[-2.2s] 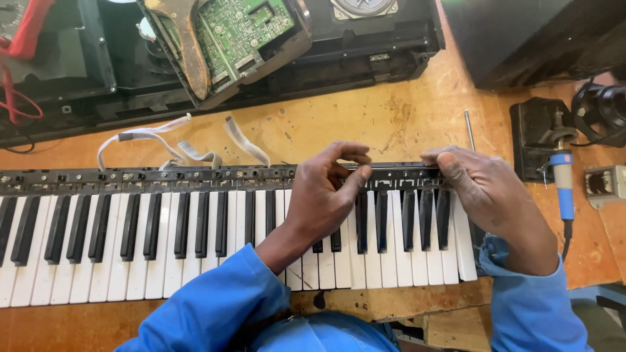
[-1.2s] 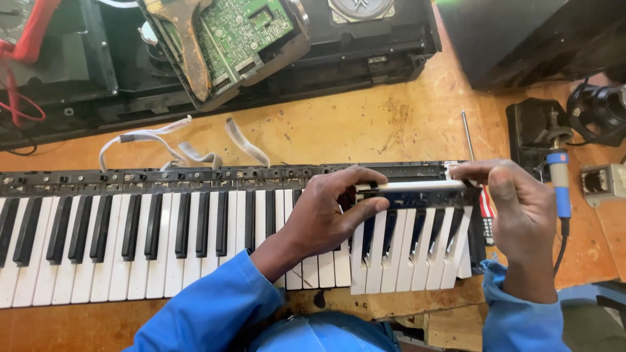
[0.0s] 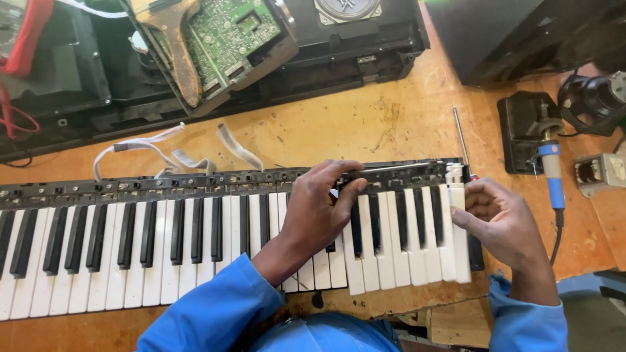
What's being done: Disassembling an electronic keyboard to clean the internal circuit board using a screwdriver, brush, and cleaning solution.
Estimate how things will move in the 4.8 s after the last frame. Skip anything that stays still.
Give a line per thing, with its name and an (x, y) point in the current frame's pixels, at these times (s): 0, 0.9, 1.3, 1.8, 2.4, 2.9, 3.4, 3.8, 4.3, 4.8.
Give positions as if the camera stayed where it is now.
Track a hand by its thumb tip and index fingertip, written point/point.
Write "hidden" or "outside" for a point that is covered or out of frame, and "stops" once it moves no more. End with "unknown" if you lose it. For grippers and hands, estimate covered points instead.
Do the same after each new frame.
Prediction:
one-octave block of black and white keys: (399, 231) (402, 232) (403, 232) (403, 233) (402, 236) (403, 232) (400, 237) (400, 239) (408, 245) (457, 131)
single white key: (459, 225) (467, 230) (465, 225) (476, 226) (479, 232) (475, 230) (476, 230) (480, 231) (485, 230) (556, 124)
left hand: (364, 182)/(363, 169) (364, 177)/(358, 158) (367, 177)/(362, 167) (369, 187)/(363, 176) (363, 216)/(344, 169) (366, 207)/(344, 163) (366, 215)/(347, 168) (370, 223)/(345, 168) (372, 223)/(348, 175) (415, 108)/(387, 62)
right hand: (450, 211)/(460, 204) (458, 203)/(457, 204) (437, 196)/(451, 194) (445, 198)/(443, 193) (455, 203)/(473, 183) (452, 205)/(478, 183) (447, 197)/(459, 180) (443, 200)/(464, 221) (448, 199)/(463, 215) (532, 80)/(521, 107)

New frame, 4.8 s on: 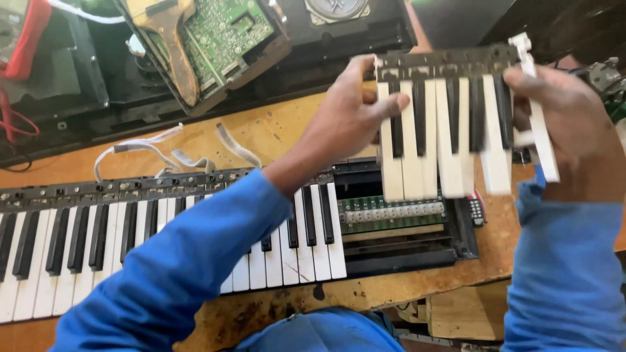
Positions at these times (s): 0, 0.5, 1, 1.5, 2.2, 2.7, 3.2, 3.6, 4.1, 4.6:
one-octave block of black and white keys: (445, 119) (404, 91) (394, 94) (392, 98) (392, 92) stops
single white key: (537, 110) (462, 74) (445, 84) (435, 83) (448, 105) stops
white rubber contact strip: (393, 212) (393, 212) (393, 212) (393, 212) (393, 212) (400, 184) (402, 168) (411, 164) (443, 163) (428, 183)
left hand: (404, 98)/(377, 57) (378, 75)/(357, 48) (369, 77)/(345, 62) (377, 301)/(384, 178) (349, 243)/(344, 146) (341, 232)/(337, 156) (343, 230)/(338, 161) (342, 229)/(338, 163) stops
right hand: (512, 69)/(503, 94) (437, 42)/(437, 59) (422, 48)/(445, 73) (407, 62)/(446, 48) (380, 209)/(373, 183) (387, 198)/(387, 187) (391, 167)/(396, 169) (421, 160)/(413, 166) (456, 169)/(451, 164) (438, 181)/(426, 177)

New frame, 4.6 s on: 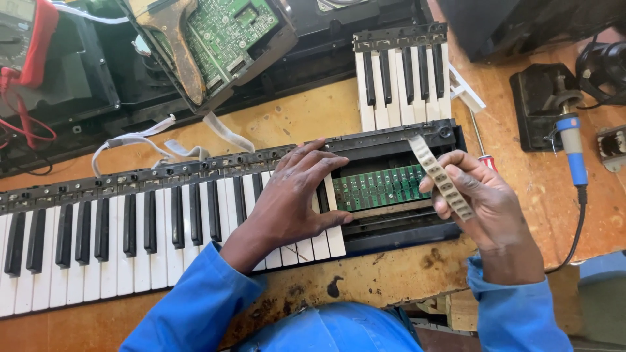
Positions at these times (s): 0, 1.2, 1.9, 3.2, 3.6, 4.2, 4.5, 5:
white rubber contact strip: (440, 178) (123, 257) (126, 233) (215, 198) (213, 192) (211, 170) (255, 184) (263, 188)
wooden-handled paintbrush: (178, 43) (178, 43) outside (300, 177) (347, 194) (322, 220) (347, 193) (389, 94)
left hand: (352, 220)/(348, 160) (220, 177)/(216, 185) (215, 170)/(251, 157) (252, 154)/(297, 138) (254, 147)/(282, 144) (253, 137)/(269, 142) (278, 154)/(316, 152) (299, 167)/(324, 160)
right hand: (454, 173)/(441, 169) (242, 74)/(222, 71) outside (285, 192)/(289, 167) (347, 196)/(350, 175) (329, 228)/(330, 205) (335, 204)/(336, 187) (357, 95)/(372, 87)

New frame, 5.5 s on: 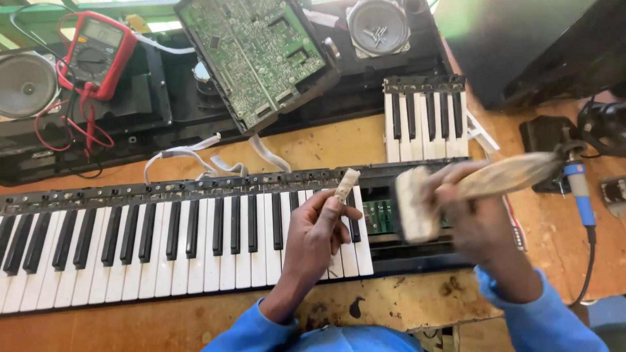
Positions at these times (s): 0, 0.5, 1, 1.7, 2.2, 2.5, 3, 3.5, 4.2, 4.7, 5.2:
white rubber contact strip: (342, 191) (350, 192) (348, 193) (347, 196) (347, 195) (346, 197) (340, 193) (335, 193) (350, 196) (343, 203) (335, 188)
wooden-handled paintbrush: (455, 191) (398, 219) (538, 197) (505, 179) (465, 206) (502, 217) (471, 222) (461, 222) (449, 267) (569, 229) (546, 218)
left hand: (337, 198)/(353, 193) (342, 204)/(354, 203) (339, 204)/(352, 201) (339, 207)/(350, 205) (339, 209)/(350, 206) (338, 210)/(350, 208) (332, 205)/(345, 208) (326, 204)/(342, 207) (342, 210)/(352, 208) (360, 214)/(353, 209) (347, 197)/(308, 173)
right hand: (440, 185)/(443, 189) (376, 222)/(376, 227) (521, 187)/(514, 180) (491, 169)/(481, 177) (445, 204)/(443, 201) (471, 200)/(481, 206) (453, 192)/(472, 212) (449, 195)/(464, 222) (423, 237)/(444, 259) (558, 192)/(574, 218) (538, 206)/(533, 210)

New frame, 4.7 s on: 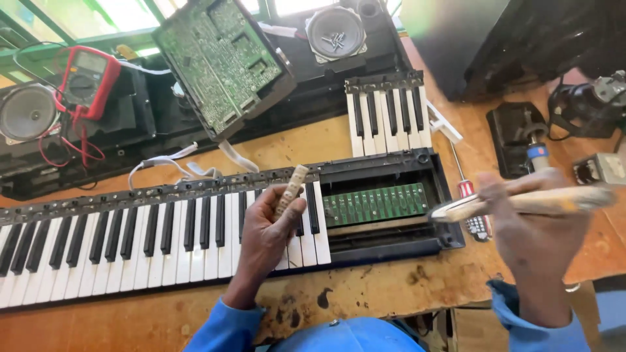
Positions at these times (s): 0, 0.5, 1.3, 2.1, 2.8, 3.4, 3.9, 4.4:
white rubber contact strip: (290, 193) (284, 180) (276, 161) (283, 187) (275, 180) (324, 297) (332, 300) (332, 319)
wooden-handled paintbrush: (499, 203) (477, 194) (486, 210) (511, 226) (511, 202) (432, 163) (395, 225) (366, 229)
long keyboard keybed with black frame: (215, 233) (214, 229) (213, 240) (210, 269) (215, 236) (210, 302) (219, 292) (225, 291)
left hand: (303, 201)/(301, 198) (300, 189)/(273, 170) (292, 211)/(266, 176) (290, 243)/(271, 203) (285, 240)/(271, 173) (321, 295)/(309, 283) (319, 299)/(311, 299) (324, 305)/(310, 321)
right hand: (487, 169)/(502, 192) (467, 183)/(468, 188) (477, 192)/(480, 200) (495, 202)/(489, 210) (519, 190)/(515, 190) (433, 173)/(423, 153) (371, 242)/(369, 210) (361, 252)/(358, 218)

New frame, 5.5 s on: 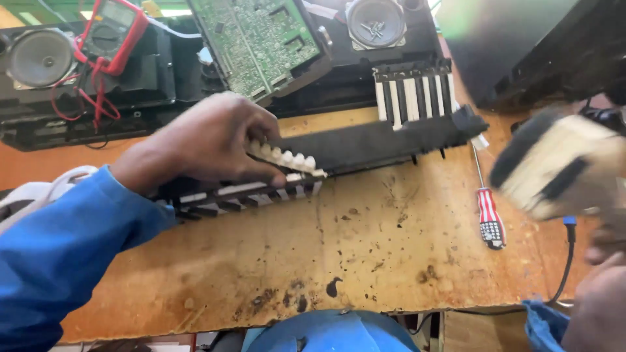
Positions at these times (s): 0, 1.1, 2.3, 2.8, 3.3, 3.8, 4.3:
white rubber contact strip: (282, 156) (274, 86) (276, 78) (275, 79) (277, 75) (277, 82) (271, 160)
wooden-handled paintbrush: (582, 176) (488, 229) (501, 171) (455, 148) (398, 176) (426, 189) (486, 211)
long keyboard keybed with black frame: (225, 181) (228, 154) (232, 146) (229, 145) (228, 143) (227, 143) (244, 175)
screwdriver with red and white striped handle: (483, 191) (483, 191) (492, 187) (474, 168) (461, 175) stops
left hand: (284, 189)/(272, 154) (285, 117)/(267, 89) (289, 130)/(249, 99) (290, 126)/(251, 94) (292, 128)/(245, 91) (281, 130)/(272, 105) (271, 196)/(267, 158)
right hand: (585, 200)/(590, 212) (459, 213)/(452, 223) (494, 170)/(503, 190) (446, 143)/(458, 156) (392, 181)/(393, 159) (422, 183)/(418, 182) (476, 195)/(469, 216)

